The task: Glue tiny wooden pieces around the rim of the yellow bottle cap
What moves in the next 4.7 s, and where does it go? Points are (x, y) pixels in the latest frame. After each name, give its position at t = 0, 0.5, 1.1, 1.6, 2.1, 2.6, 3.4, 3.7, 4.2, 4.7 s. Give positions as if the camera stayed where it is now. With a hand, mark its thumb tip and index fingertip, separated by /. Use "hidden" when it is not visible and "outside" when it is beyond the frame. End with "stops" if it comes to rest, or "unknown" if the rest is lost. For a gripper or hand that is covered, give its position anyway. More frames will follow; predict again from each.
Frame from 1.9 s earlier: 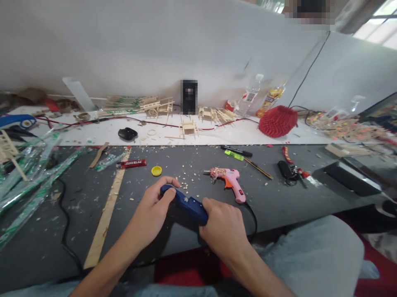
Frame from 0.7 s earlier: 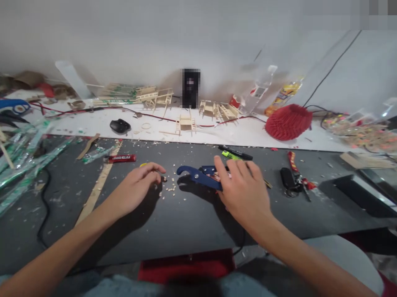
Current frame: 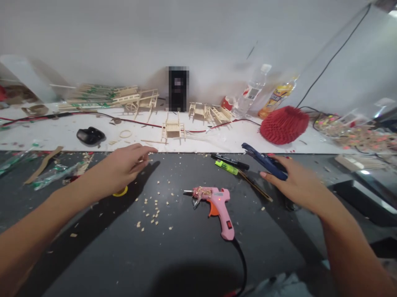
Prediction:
blue cutting pliers: (264, 160) (242, 138) (244, 141) stops
yellow bottle cap: (120, 191) (120, 191) (120, 191) (120, 191) (120, 194) (154, 241) (191, 254) (198, 261) (185, 256) (198, 267)
left hand: (153, 161)/(153, 155) (140, 164)/(141, 160) (133, 165)/(134, 160) (112, 183)/(113, 177) (119, 204)/(125, 186) (159, 243)/(158, 231) (192, 256)/(189, 259) (207, 259)/(190, 249) (190, 250)/(180, 260) (186, 263)/(202, 259)
right hand: (261, 169)/(266, 157) (243, 143)/(246, 137) (240, 144)/(243, 132) (232, 198)/(243, 213) (231, 202)/(240, 220) (161, 256)/(157, 255) (204, 253)/(203, 272) (213, 260)/(211, 276) (202, 253)/(195, 266) (211, 270)/(209, 285)

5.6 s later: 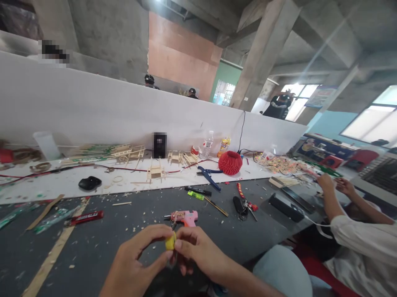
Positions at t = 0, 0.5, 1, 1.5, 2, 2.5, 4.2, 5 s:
yellow bottle cap: (171, 243) (164, 254) (162, 260) (164, 272) (163, 275) (162, 279) (160, 279) (158, 269)
right hand: (170, 242)/(171, 250) (165, 249)/(170, 257) (158, 254)/(164, 269) (167, 277)/(175, 280) (168, 277)/(164, 296) (164, 281)/outside (170, 278)/(167, 282) (156, 273)/(154, 274)

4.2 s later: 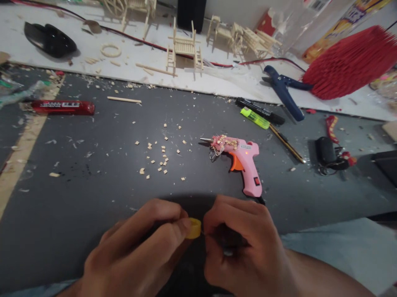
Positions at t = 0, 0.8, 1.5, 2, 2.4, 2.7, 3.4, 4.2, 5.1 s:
yellow bottle cap: (194, 229) (191, 218) (195, 220) (199, 215) (199, 224) (200, 220) (194, 216) (198, 207) (196, 213)
left hand: (178, 220)/(187, 235) (195, 217)/(194, 212) (198, 221)/(191, 220) (191, 224)/(199, 216) (184, 225)/(205, 225) (182, 226)/(209, 228) (168, 211)/(174, 234) (182, 217)/(197, 212) (174, 223)/(189, 236)
right hand: (213, 239)/(211, 254) (190, 235)/(187, 232) (201, 222)/(193, 234) (200, 215)/(193, 229) (200, 221)/(191, 238) (200, 208)/(193, 230) (189, 213)/(193, 229) (196, 215)/(191, 218) (185, 231)/(187, 233)

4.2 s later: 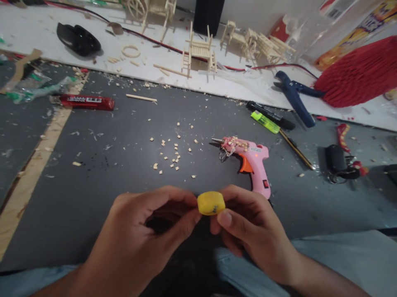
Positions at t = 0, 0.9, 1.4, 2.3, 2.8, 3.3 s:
yellow bottle cap: (211, 203) (206, 209) (201, 217) (185, 205) (184, 209) (186, 209)
left hand: (194, 212)/(211, 207) (186, 217)/(199, 231) (170, 231)/(169, 240) (178, 213)/(185, 212) (185, 220)/(186, 223) (182, 212)/(187, 227)
right hand: (211, 209)/(204, 213) (196, 225)/(195, 229) unknown

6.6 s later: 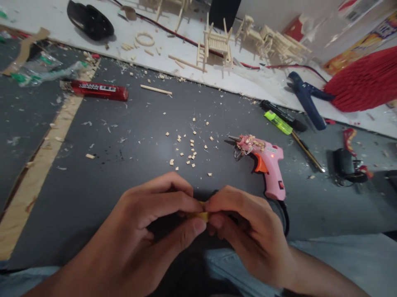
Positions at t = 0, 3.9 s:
right hand: (207, 217)/(203, 224) (204, 137)/(217, 143)

